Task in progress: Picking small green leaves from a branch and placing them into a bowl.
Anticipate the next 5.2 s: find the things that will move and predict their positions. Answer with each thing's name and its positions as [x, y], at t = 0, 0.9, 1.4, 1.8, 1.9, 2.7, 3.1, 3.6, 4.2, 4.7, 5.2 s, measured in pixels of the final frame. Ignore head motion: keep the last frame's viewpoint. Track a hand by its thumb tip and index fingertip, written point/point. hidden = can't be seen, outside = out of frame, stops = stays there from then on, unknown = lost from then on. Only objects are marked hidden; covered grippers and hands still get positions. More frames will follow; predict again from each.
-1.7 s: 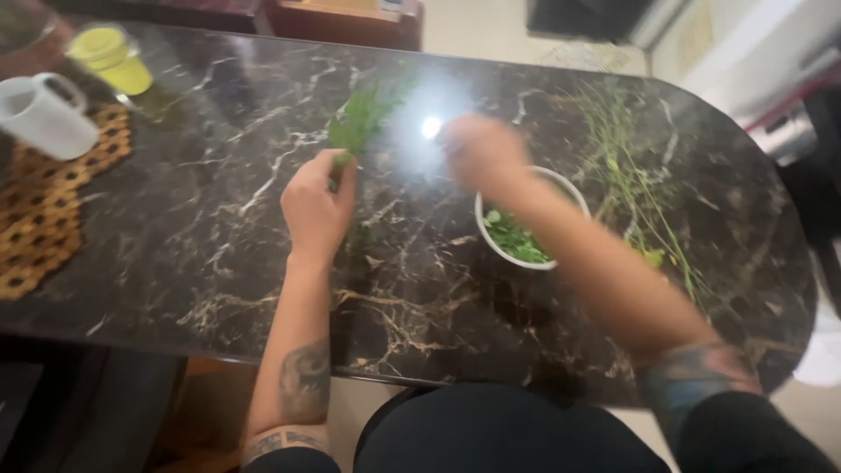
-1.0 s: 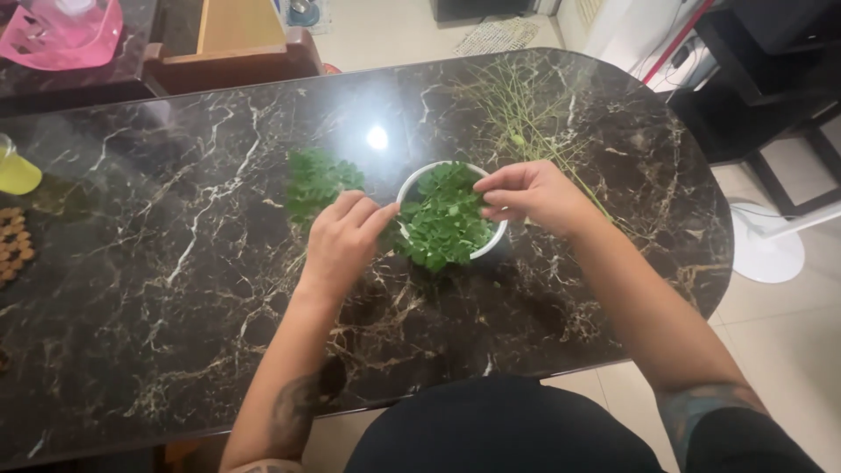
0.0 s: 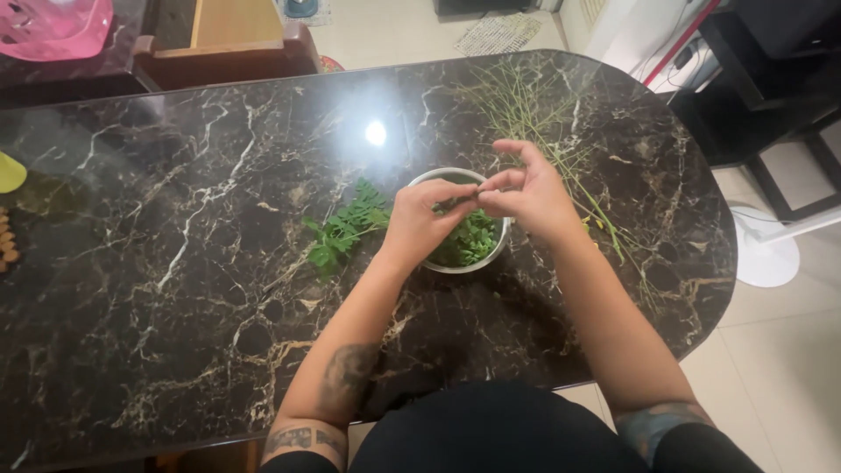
leafy green branch: [388, 219] [384, 221] [384, 222] [384, 225] [385, 224] [414, 202] [413, 201] [419, 201] [423, 211] stops
left hand: [471, 205]/[474, 186] [453, 210]/[455, 199] [451, 211]/[451, 180] [440, 208]/[434, 172] [441, 208]/[433, 172] [441, 208]/[432, 156] [450, 202]/[426, 142] [456, 209]/[438, 151] [449, 203]/[448, 193] [448, 204]/[450, 191] [457, 215]/[447, 166]
right hand: [485, 197]/[494, 145] [492, 192]/[507, 142] [476, 189]/[481, 150] [469, 184]/[478, 139] [466, 187]/[468, 150] [472, 204]/[468, 166] [473, 197]/[475, 160] [464, 178]/[469, 152] [485, 187]/[499, 152] [486, 191]/[501, 148] [445, 200]/[456, 153]

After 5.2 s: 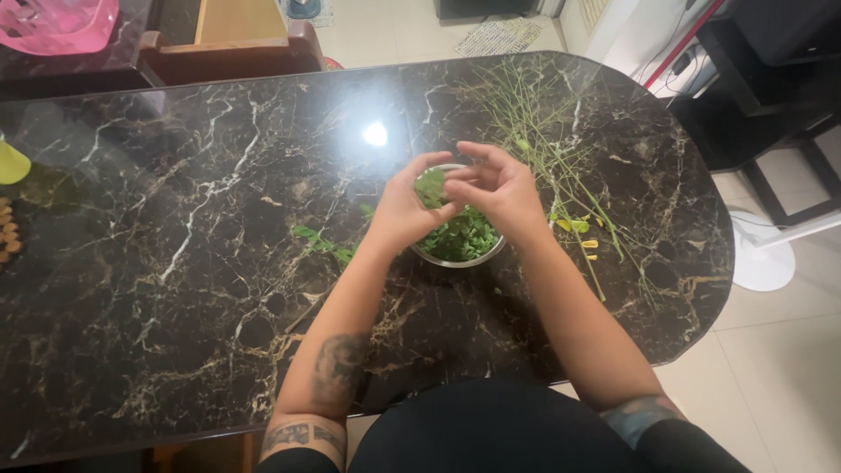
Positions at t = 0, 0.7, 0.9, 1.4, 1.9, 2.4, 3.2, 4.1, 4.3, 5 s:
leafy green branch: [423, 201] [420, 208] [415, 211] [406, 220] [406, 220] [402, 223] [416, 219] [416, 228] stops
left hand: [460, 207]/[451, 159] [467, 213]/[463, 166] [478, 219]/[476, 175] [462, 206]/[458, 199] [473, 214]/[461, 196] [452, 213]/[447, 207] [447, 206]/[439, 195] [451, 212]/[444, 206] [451, 214]/[446, 211] [453, 217]/[444, 218]
right hand: [449, 192]/[460, 146] [486, 191]/[499, 144] [486, 195]/[495, 157] [490, 185]/[502, 157] [493, 185]/[504, 155] [495, 179]/[507, 152] [495, 172]/[506, 148] [460, 206]/[457, 171] [467, 188]/[475, 144] [470, 184]/[479, 148]

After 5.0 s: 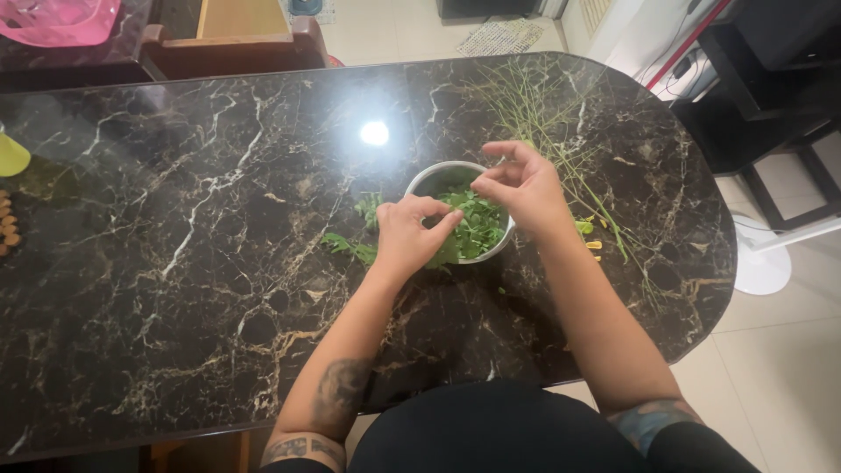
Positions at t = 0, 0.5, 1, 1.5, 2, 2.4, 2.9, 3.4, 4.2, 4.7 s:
left hand: [459, 216]/[449, 217] [459, 216]/[451, 216] [460, 218]/[452, 215] [459, 218]/[449, 215] [455, 212]/[449, 209] [457, 200]/[452, 194] [447, 203]/[445, 199] [444, 184]/[445, 186] [455, 202]/[457, 197] [473, 210]/[473, 201]
right hand: [477, 184]/[486, 148] [470, 200]/[481, 144] [474, 188]/[478, 155] [466, 195]/[479, 137] [483, 170]/[502, 128] [467, 208]/[467, 174] [476, 193]/[486, 146] [471, 214]/[467, 183] [494, 202]/[495, 190] [489, 204]/[494, 173]

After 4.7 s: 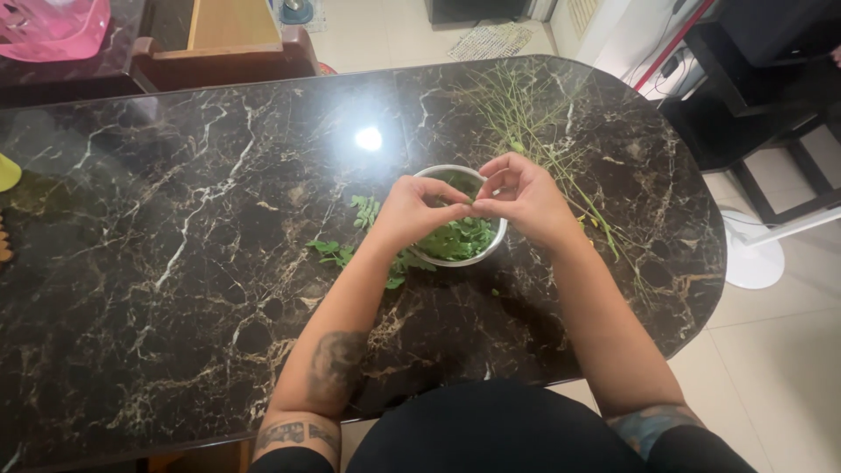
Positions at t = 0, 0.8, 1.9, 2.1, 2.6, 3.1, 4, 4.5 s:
left hand: [463, 211]/[463, 203] [429, 210]/[420, 161] [414, 184]/[403, 150] [428, 191]/[405, 148] [440, 202]/[423, 149] [450, 200]/[448, 190] [450, 201]/[451, 190] [431, 210]/[418, 160]
right hand: [478, 205]/[482, 174] [500, 178]/[506, 137] [455, 219]/[450, 173] [457, 218]/[450, 186] [478, 197]/[476, 168] [480, 190]/[488, 168] [487, 187]/[494, 162] [498, 175]/[507, 152]

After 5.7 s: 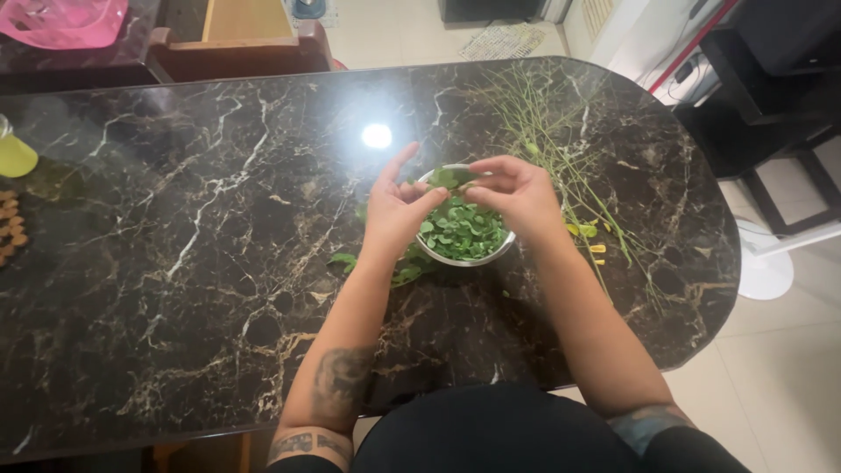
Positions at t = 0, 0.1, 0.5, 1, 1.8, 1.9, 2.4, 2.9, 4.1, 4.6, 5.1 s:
leafy green branch: [414, 226] [410, 226] [408, 226] [412, 226] [407, 226] [407, 229] [414, 236] [412, 243] [413, 244] [429, 250] [435, 249]
left hand: [442, 194]/[413, 145] [441, 194]/[413, 145] [455, 202]/[422, 145] [460, 199]/[417, 143] [465, 208]/[449, 167] [457, 196]/[454, 184] [462, 209]/[454, 182] [456, 210]/[429, 158] [455, 204]/[426, 149] [452, 195]/[420, 143] [454, 195]/[421, 146]
right hand: [470, 196]/[471, 168] [476, 196]/[477, 162] [470, 189]/[476, 152] [470, 200]/[484, 157] [469, 191]/[483, 145] [470, 190]/[488, 145] [471, 199]/[482, 150] [484, 181]/[502, 147] [477, 210]/[488, 150] [476, 224]/[482, 156] [472, 212]/[483, 158]

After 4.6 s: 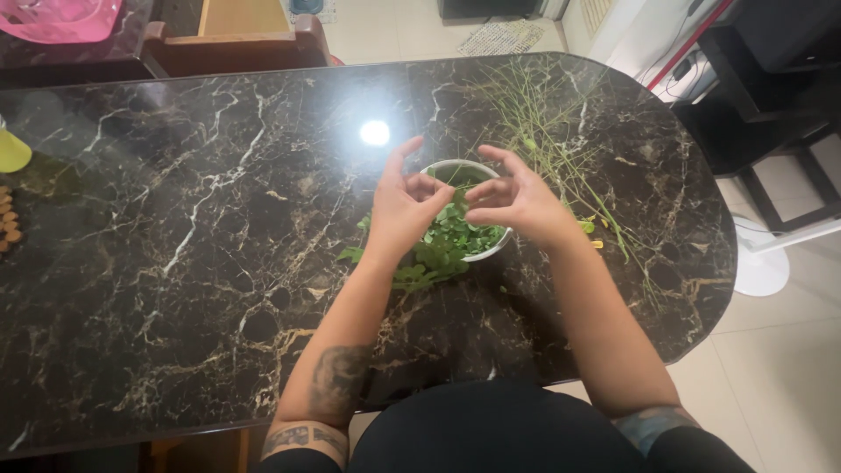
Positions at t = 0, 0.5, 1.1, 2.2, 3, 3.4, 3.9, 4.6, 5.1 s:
leafy green branch: [426, 246] [432, 245] [430, 243] [428, 243] [412, 244] [419, 246] [419, 228] [448, 230] [442, 229]
left hand: [449, 191]/[417, 138] [451, 190]/[418, 142] [448, 184]/[417, 141] [449, 181]/[421, 147] [465, 225]/[450, 211] [431, 179]/[413, 166] [385, 147]/[360, 145] [450, 196]/[438, 164] [459, 205]/[439, 165]
right hand: [474, 220]/[480, 152] [469, 207]/[480, 153] [465, 202]/[475, 156] [471, 189]/[496, 136] [458, 206]/[460, 150] [502, 159]/[514, 118] [432, 226]/[427, 215] [473, 213]/[466, 202] [462, 183]/[466, 166]

